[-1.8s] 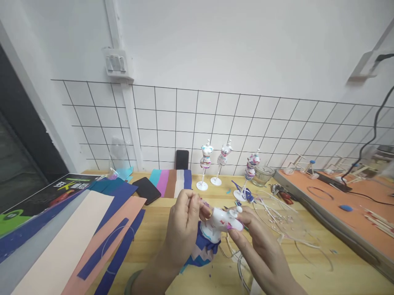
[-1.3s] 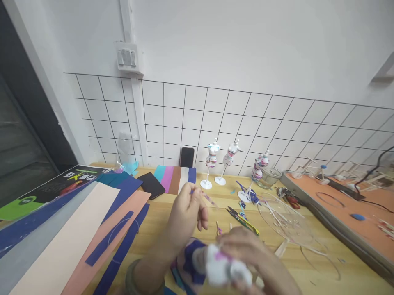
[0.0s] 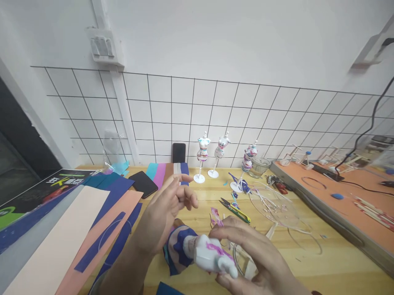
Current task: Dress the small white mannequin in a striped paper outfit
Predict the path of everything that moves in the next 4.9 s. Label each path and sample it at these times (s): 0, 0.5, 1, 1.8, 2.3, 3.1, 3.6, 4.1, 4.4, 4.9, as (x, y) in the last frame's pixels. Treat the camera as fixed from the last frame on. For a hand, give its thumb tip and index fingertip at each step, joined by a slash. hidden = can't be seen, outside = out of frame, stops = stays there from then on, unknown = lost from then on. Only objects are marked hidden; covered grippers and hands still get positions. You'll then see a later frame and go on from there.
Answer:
small white mannequin with striped paper skirt: (192, 248) (201, 219) (196, 213) (198, 216) (196, 217) (196, 217) (199, 214) (203, 217) stops
purple paper bodice strip: (216, 248) (214, 219) (206, 197) (212, 200) (211, 201) (210, 197) (210, 194) (216, 196) stops
left hand: (176, 178)/(192, 184) (209, 218)/(207, 194) (201, 201)/(200, 187) (205, 205)/(206, 191) (203, 205)/(207, 194) (206, 202)/(207, 192) (202, 201)/(203, 192) (207, 202)/(208, 199) stops
right hand: (216, 272)/(212, 239) (232, 234)/(225, 196) (236, 197)/(243, 212) (226, 202)/(226, 199) (229, 199)/(230, 196) (232, 191)/(230, 189) (216, 204)/(211, 196) (220, 203)/(214, 199) (221, 203)/(215, 198) (225, 203)/(218, 200)

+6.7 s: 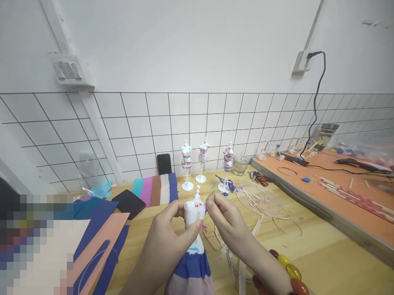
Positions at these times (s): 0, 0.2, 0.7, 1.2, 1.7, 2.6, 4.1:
small white mannequin with striped paper skirt: (195, 245) (195, 245) (194, 240) (194, 244) (195, 241) (191, 222) (186, 224)
purple paper bodice strip: (205, 206) (207, 205) (203, 205) (210, 205) (214, 207) (198, 214) (202, 209)
left hand: (196, 218)/(198, 215) (198, 218)/(198, 214) (197, 216)/(195, 214) (200, 216)/(200, 207) (199, 212)/(201, 201) (193, 216)/(195, 199) (200, 217)/(200, 211)
right hand: (208, 200)/(211, 214) (209, 195)/(214, 213) (206, 207)/(206, 217) (217, 199)/(214, 216) (224, 200)/(220, 219) (206, 235)/(206, 253) (207, 210)/(208, 220)

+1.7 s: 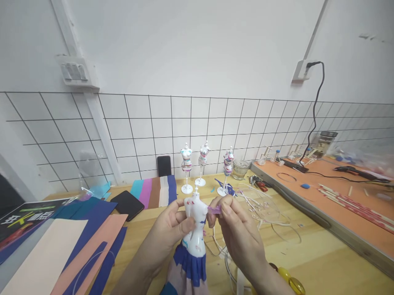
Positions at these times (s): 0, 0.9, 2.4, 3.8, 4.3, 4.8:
small white mannequin with striped paper skirt: (195, 244) (190, 225) (185, 227) (171, 209) stops
purple paper bodice strip: (214, 211) (198, 216) (202, 212) (246, 191) (223, 194) hidden
left hand: (199, 215)/(201, 204) (193, 218)/(195, 202) (200, 220)/(200, 214) (169, 197)/(169, 188) (173, 198)/(169, 184) (178, 198)/(168, 182)
right hand: (224, 204)/(220, 223) (206, 238)/(205, 256) (208, 213)/(208, 223) (254, 193)/(253, 206) (217, 195)/(222, 202) (223, 209)/(224, 205)

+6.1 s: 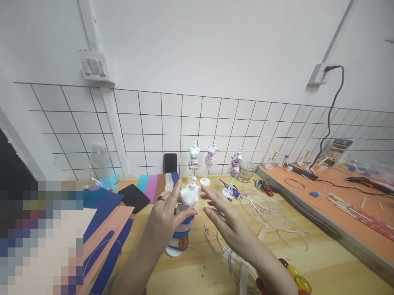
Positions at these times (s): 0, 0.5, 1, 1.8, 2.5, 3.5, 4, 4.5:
small white mannequin with striped paper skirt: (186, 209) (189, 214) (201, 225) (184, 208) (185, 209) (187, 204) (187, 205) (191, 207)
yellow and black thread snips: (228, 216) (228, 216) (228, 216) (228, 216) (229, 207) (210, 202) (210, 202) (212, 198)
left hand: (196, 212)/(185, 179) (198, 209)/(194, 183) (205, 212)/(197, 185) (194, 199)/(177, 185) (190, 197)/(177, 185) (191, 196)/(173, 180) (196, 197)/(176, 178) (204, 206)/(186, 184)
right hand: (206, 210)/(200, 188) (206, 208)/(200, 190) (212, 196)/(206, 197) (224, 208)/(225, 206) (225, 207)/(226, 202) (203, 207)/(200, 197) (201, 207)/(197, 201) (202, 205)/(200, 199)

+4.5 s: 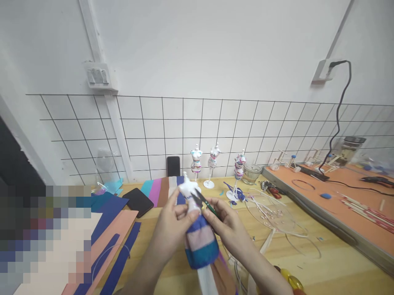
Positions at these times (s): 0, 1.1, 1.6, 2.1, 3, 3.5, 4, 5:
small white mannequin with striped paper skirt: (194, 211) (193, 211) (194, 212) (197, 213) (183, 207) (186, 213) (199, 224) (202, 225)
yellow and black thread snips: (208, 206) (213, 211) (213, 210) (213, 209) (210, 209) hidden hidden (211, 247)
left hand: (207, 210)/(188, 188) (200, 205)/(180, 183) (203, 207)/(180, 184) (206, 209)/(183, 186) (188, 198)/(175, 180) (188, 205)/(173, 183) (201, 220)/(191, 192) (203, 222)/(195, 193)

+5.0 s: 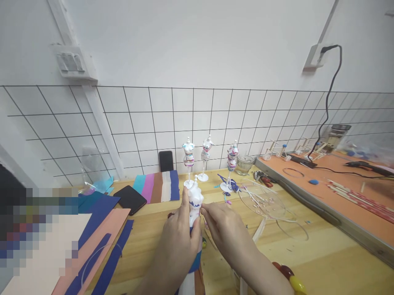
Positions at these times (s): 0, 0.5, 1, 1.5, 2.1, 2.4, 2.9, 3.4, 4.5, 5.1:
small white mannequin with striped paper skirt: (194, 220) (197, 218) (196, 219) (194, 218) (195, 218) (196, 219) (197, 221) (194, 219) (200, 221) (203, 224)
left hand: (195, 217)/(187, 188) (196, 219)/(194, 186) (195, 218)/(193, 187) (194, 216)/(189, 185) (195, 216)/(190, 186) (195, 216)/(194, 185) (198, 217)/(191, 186) (196, 213)/(186, 182) (199, 210)/(192, 185) (199, 212)/(188, 187)
right hand: (205, 212)/(202, 222) (210, 214)/(208, 225) (206, 209)/(204, 223) (205, 209)/(198, 217) (207, 210)/(203, 221) (207, 209)/(204, 220) (211, 215)/(216, 224) (204, 209)/(205, 219) (212, 195)/(214, 213) (213, 201)/(212, 217)

